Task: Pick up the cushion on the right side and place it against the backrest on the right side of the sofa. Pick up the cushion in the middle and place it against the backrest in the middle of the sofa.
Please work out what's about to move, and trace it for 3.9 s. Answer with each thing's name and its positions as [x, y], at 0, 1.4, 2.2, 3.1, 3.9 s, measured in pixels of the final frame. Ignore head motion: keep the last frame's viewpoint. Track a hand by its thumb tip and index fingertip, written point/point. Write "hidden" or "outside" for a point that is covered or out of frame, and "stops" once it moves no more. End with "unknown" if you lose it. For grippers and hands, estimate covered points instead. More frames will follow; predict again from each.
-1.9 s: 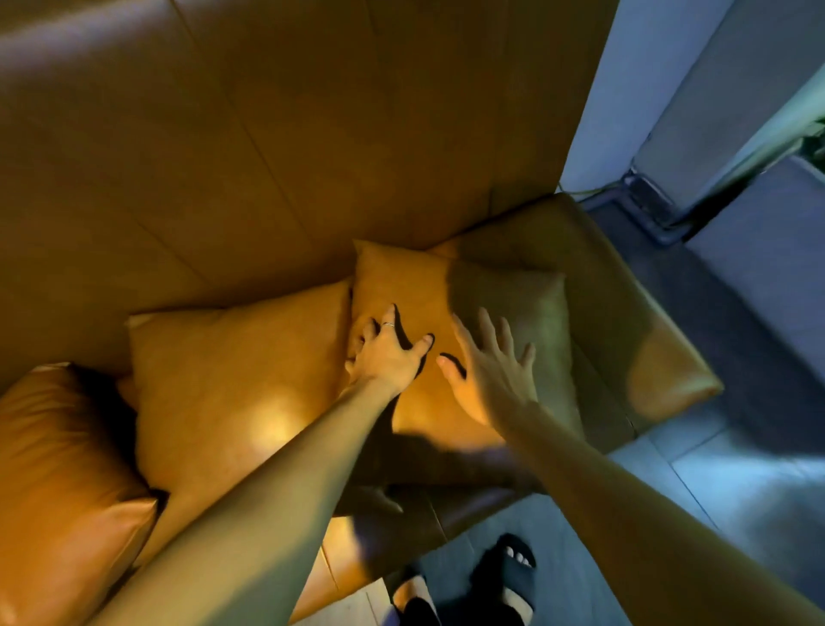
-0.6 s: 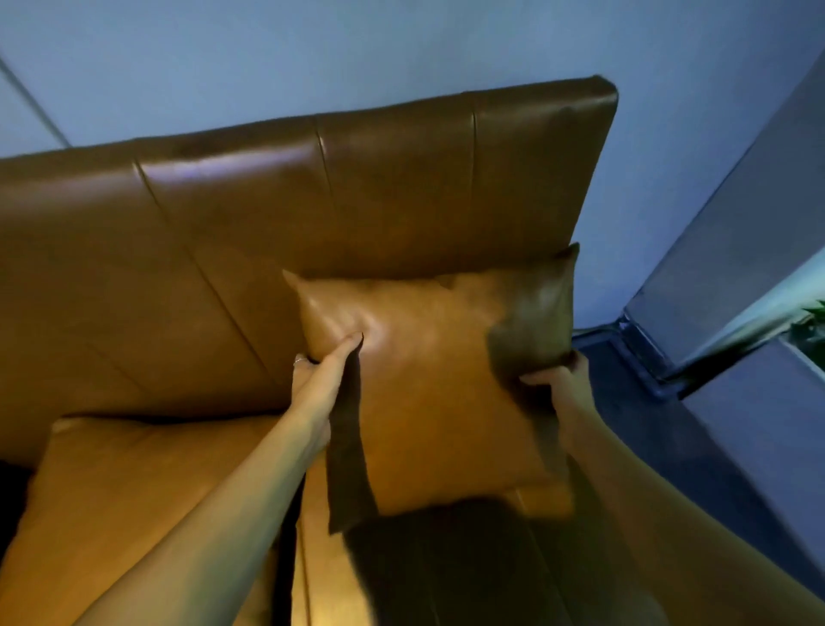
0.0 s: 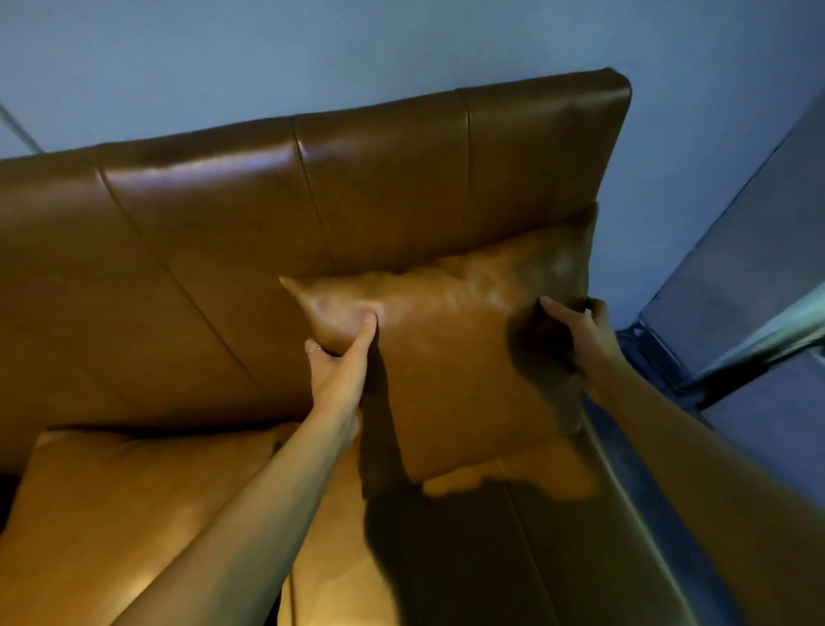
tan leather cushion: [458, 355] [443, 371] [259, 428] stops
tan leather cushion: [129, 536] [129, 536] [178, 574] [157, 475] [118, 431]
left hand: [375, 312]/[313, 335] [362, 355]/[332, 344] [68, 485]/[33, 474] outside outside
right hand: [540, 300]/[566, 301] [525, 350]/[540, 351] [166, 502]/[244, 444] [146, 437]/[226, 388] [112, 411]/[190, 350]

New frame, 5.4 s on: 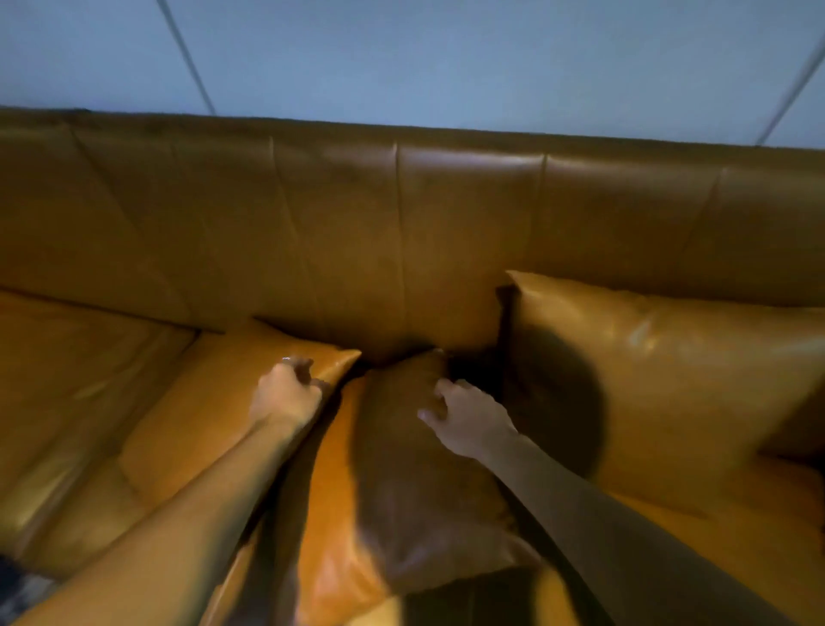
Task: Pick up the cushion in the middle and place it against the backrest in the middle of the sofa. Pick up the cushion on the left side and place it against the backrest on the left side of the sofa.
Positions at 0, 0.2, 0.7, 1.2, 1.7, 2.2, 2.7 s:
orange-brown leather cushion: [406, 490] [406, 490] [415, 492] [369, 465] [347, 395] [342, 394] [321, 334]
orange-brown leather cushion: [219, 419] [219, 419] [212, 416] [145, 417] [121, 384] [119, 367] [119, 367]
left hand: [318, 376]/[309, 359] [324, 363]/[318, 326] [336, 372]/[335, 355] [248, 324]/[247, 319] [184, 297]/[187, 268] [286, 258]/[273, 267] [217, 242]/[212, 258]
right hand: [420, 408]/[436, 386] [388, 386]/[420, 363] [396, 392]/[442, 392] [356, 361]/[352, 365] [283, 294]/[279, 299] [320, 367]/[378, 324] [312, 293]/[337, 248]

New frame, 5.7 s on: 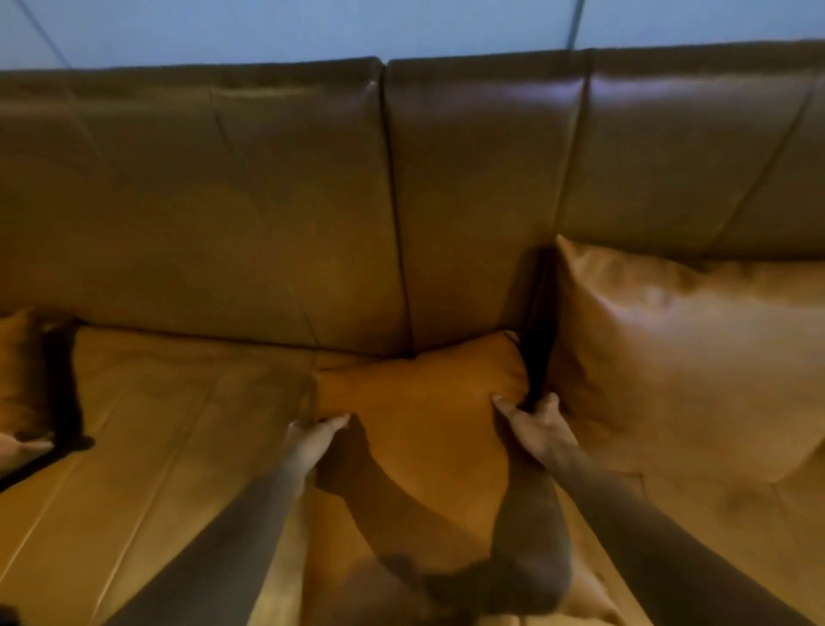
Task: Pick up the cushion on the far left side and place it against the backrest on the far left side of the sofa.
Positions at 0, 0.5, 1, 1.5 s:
orange-brown leather cushion: [432, 478] [389, 446] [258, 347] [237, 310]
left hand: [343, 400]/[326, 415] [316, 381]/[298, 416] [158, 278]/[150, 305] [167, 251]/[161, 270]
right hand: [495, 388]/[542, 392] [452, 373]/[493, 370] [353, 333]/[382, 308] [334, 320]/[364, 295]

